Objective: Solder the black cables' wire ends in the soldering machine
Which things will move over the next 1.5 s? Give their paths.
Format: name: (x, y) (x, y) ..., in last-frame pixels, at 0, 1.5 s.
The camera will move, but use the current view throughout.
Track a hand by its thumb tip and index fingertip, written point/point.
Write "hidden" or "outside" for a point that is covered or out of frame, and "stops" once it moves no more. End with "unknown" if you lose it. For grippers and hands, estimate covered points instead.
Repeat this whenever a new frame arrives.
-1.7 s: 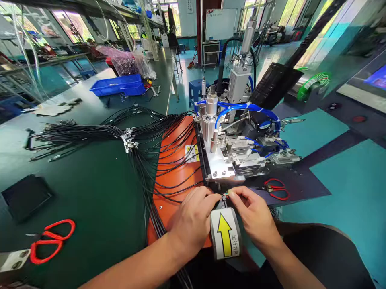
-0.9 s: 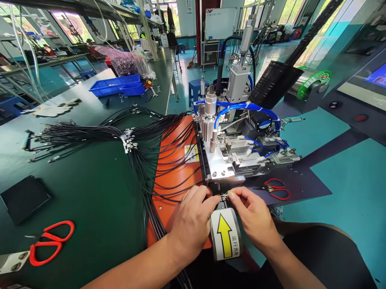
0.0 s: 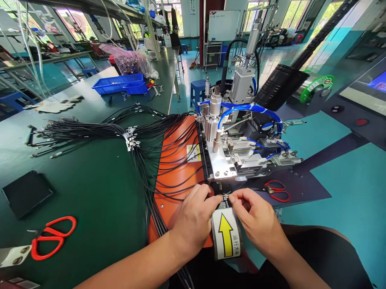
left hand: (216, 205)/(224, 202) (210, 202)/(213, 203)

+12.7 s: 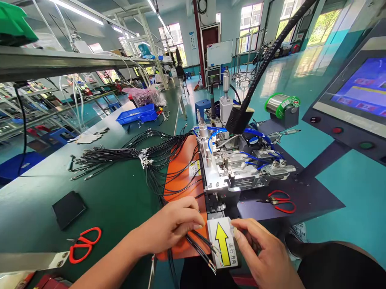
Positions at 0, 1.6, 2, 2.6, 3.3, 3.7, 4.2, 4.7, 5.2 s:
black cable with stripped wire ends: (202, 238) (216, 213) (223, 213) stops
left hand: (198, 223)/(204, 228) (204, 216)/(211, 215) (220, 219)/(219, 221) (217, 220)/(214, 228) (217, 218)/(214, 226) (216, 217)/(215, 224) (217, 217)/(219, 219) stops

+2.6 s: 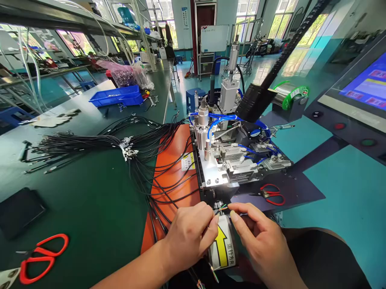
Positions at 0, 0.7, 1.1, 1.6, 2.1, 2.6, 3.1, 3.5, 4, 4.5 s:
black cable with stripped wire ends: (217, 211) (217, 211) (218, 210) (218, 209) (219, 210) (219, 211) (219, 211) (219, 211) (220, 212) (221, 220)
left hand: (215, 220)/(211, 229) (215, 218)/(211, 226) (214, 217)/(213, 224) (215, 217)/(217, 218) (215, 219)/(217, 220) (215, 220)/(219, 220) (215, 221)/(218, 223) (216, 221)/(218, 223) (216, 221)/(218, 224) (216, 227)/(218, 231)
right hand: (232, 214)/(229, 208) (229, 215)/(225, 212) (227, 207)/(225, 213) (224, 213)/(220, 219) (234, 213)/(228, 215) (234, 209)/(226, 209) (227, 214)/(221, 210) (226, 214)/(220, 212) (226, 215)/(219, 212) (231, 218)/(230, 225)

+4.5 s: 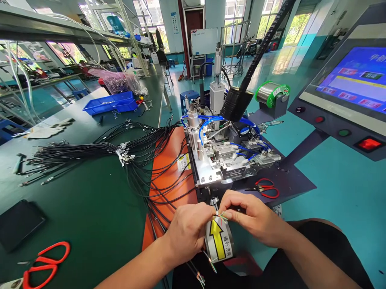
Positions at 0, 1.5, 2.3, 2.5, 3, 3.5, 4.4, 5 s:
black cable with stripped wire ends: (217, 214) (217, 209) (217, 205) stops
left hand: (213, 221)/(215, 225) (213, 218)/(215, 219) (213, 213)/(218, 210) (206, 209)/(217, 202) stops
right hand: (225, 212)/(225, 218) (222, 201)/(222, 210) (223, 197)/(223, 205) (223, 193)/(222, 201) (221, 194)/(220, 201) (221, 194)/(220, 200) (221, 194)/(220, 201) (220, 202)/(220, 212)

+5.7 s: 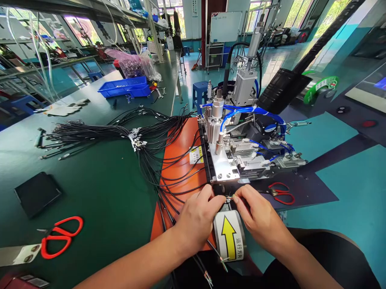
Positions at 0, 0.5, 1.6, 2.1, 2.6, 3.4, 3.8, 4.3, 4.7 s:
black cable with stripped wire ends: (215, 250) (215, 250) (215, 254) (230, 220) (236, 212) (231, 204) stops
left hand: (219, 208)/(225, 203) (219, 207)/(225, 203) (210, 214)/(216, 214) (224, 219)/(230, 216) (228, 220)/(236, 214) (226, 212)/(228, 212) stops
right hand: (236, 196)/(238, 206) (234, 193)/(232, 198) (228, 242)/(233, 256) (236, 222)/(238, 241) (241, 210)/(248, 224) (248, 208)/(242, 201) (248, 210)/(239, 205) (240, 210)/(236, 216) (241, 204)/(235, 201)

